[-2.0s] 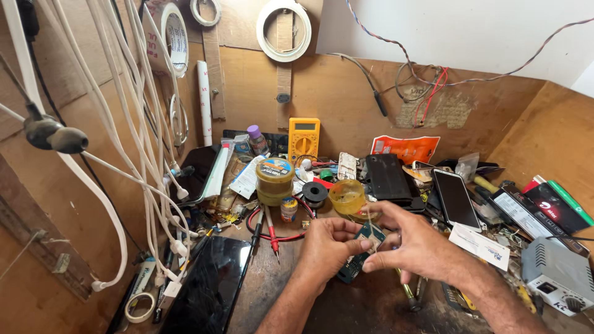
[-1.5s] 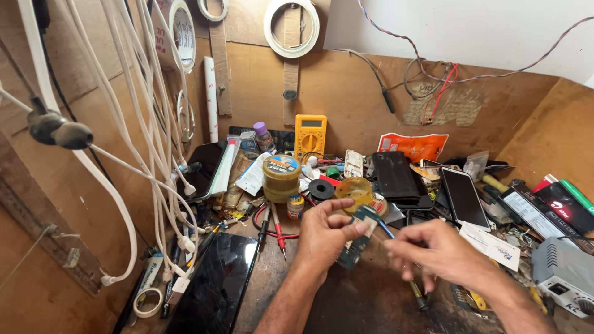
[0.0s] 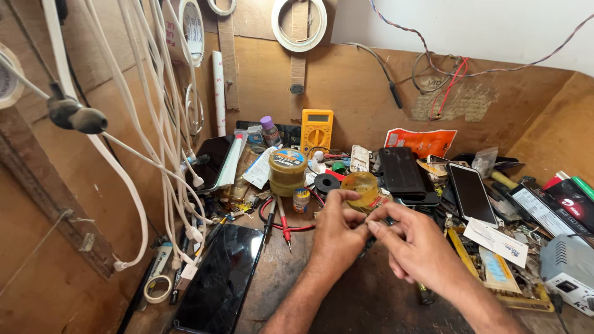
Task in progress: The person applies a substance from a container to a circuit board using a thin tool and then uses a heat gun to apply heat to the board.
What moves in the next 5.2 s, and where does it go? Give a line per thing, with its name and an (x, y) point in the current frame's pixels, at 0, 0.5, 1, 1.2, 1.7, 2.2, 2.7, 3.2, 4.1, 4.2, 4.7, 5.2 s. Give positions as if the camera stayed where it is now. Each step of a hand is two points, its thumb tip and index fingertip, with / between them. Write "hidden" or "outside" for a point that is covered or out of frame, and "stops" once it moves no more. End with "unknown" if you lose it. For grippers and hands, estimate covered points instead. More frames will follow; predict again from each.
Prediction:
small green circuit board: (373, 232) (362, 227) (375, 225) (388, 209) (377, 212) (378, 210) (392, 217) (396, 217) (396, 213) (394, 208) (392, 217) (392, 211)
left hand: (373, 221)/(355, 195) (368, 213)/(349, 193) (376, 216)/(358, 189) (388, 231)/(372, 197) (371, 206)/(385, 202) (382, 220)/(377, 200) (365, 213)/(371, 214) (378, 210)/(386, 204) (372, 219)/(373, 214) (368, 216)/(368, 211) (372, 214)/(373, 213) (367, 214)/(368, 210)
right hand: (371, 227)/(369, 223) (399, 226)/(398, 220) (391, 214)/(386, 212) (398, 207)/(398, 209) (400, 208)/(392, 194) (389, 211)/(386, 205) (413, 210)/(410, 207) (414, 213)/(410, 207) (417, 215)/(416, 203) (414, 215)/(423, 198) (406, 228)/(403, 207) (399, 227)/(408, 195)

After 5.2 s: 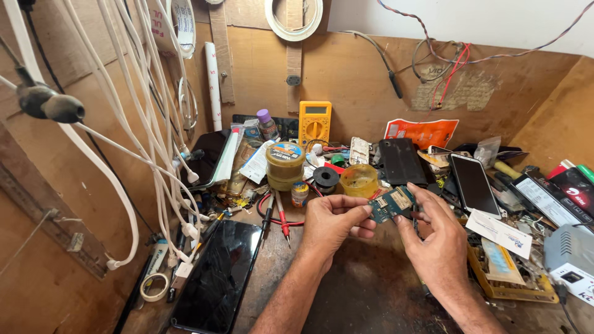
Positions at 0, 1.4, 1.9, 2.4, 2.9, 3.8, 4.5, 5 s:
small green circuit board: (392, 204) (387, 201) (386, 213) (386, 215) (362, 228) (359, 233) stops
left hand: (366, 207)/(367, 204) (362, 207)/(362, 203) (361, 215)/(360, 212) (360, 217)/(359, 215) (340, 229)/(339, 228) (323, 258)/(312, 237) outside/(137, 318) outside/(154, 325)
right hand: (399, 220)/(409, 187) (469, 209)/(469, 200) (451, 211)/(452, 206) (450, 213)/(449, 208) (452, 215)/(449, 206) (446, 207)/(447, 201) outside outside

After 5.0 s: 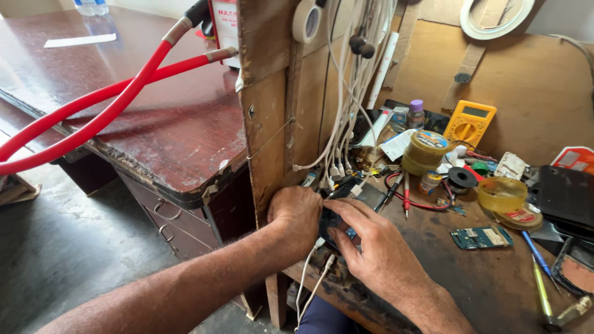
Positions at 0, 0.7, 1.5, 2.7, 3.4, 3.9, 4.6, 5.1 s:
black tweezers: hidden hidden (556, 252) (569, 261) outside (566, 264) (564, 270) (540, 284)
left hand: (300, 229)/(301, 219) (294, 257)/(291, 257) (526, 213)/(524, 221) (435, 213)/(423, 208) (488, 254)/(474, 200) (483, 254)/(467, 195) (486, 244)/(474, 202) (471, 247)/(466, 229)
right hand: (331, 233)/(325, 203) (360, 243)/(356, 225) (566, 254)/(547, 253) (572, 256)/(584, 249) outside/(586, 259) (540, 252)/(545, 243) (535, 260)/(544, 249) (520, 270)/(539, 261)

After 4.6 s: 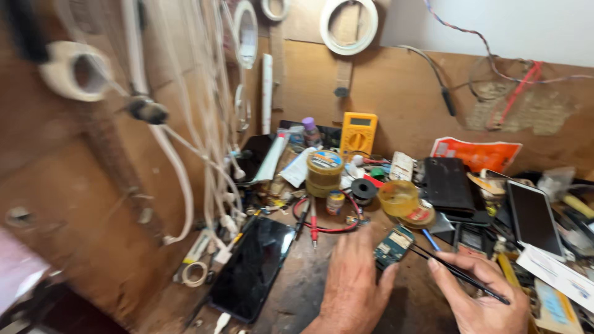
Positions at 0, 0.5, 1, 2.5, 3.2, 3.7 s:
black tweezers: (459, 274) (446, 286) (417, 285) stops
left hand: (391, 270)/(371, 227) (374, 290)/(366, 268) outside outside outside outside
right hand: (435, 272)/(440, 258) (428, 277)/(440, 262) (389, 279)/(391, 262) (46, 49)/(46, 44) (25, 42)/(46, 42) unknown

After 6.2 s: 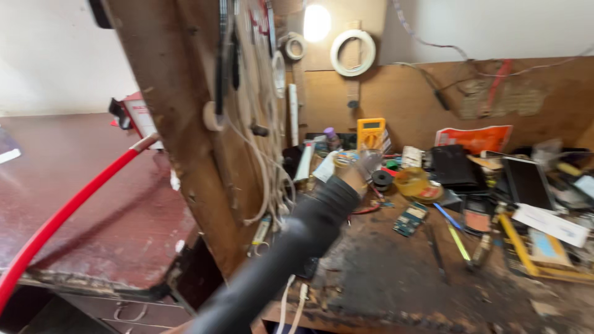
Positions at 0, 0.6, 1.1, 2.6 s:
black tweezers: (435, 250) (435, 250) hidden (473, 211)
black heat gun with red hose: (292, 243) (445, 313) (483, 187) (398, 152)
left hand: (236, 318)/(227, 290) outside/(379, 310) (492, 235)/(450, 183) (421, 127)/(411, 146)
right hand: (366, 323)/(360, 289) outside/(432, 305) (462, 210)/(485, 169) (483, 225)/(493, 232)

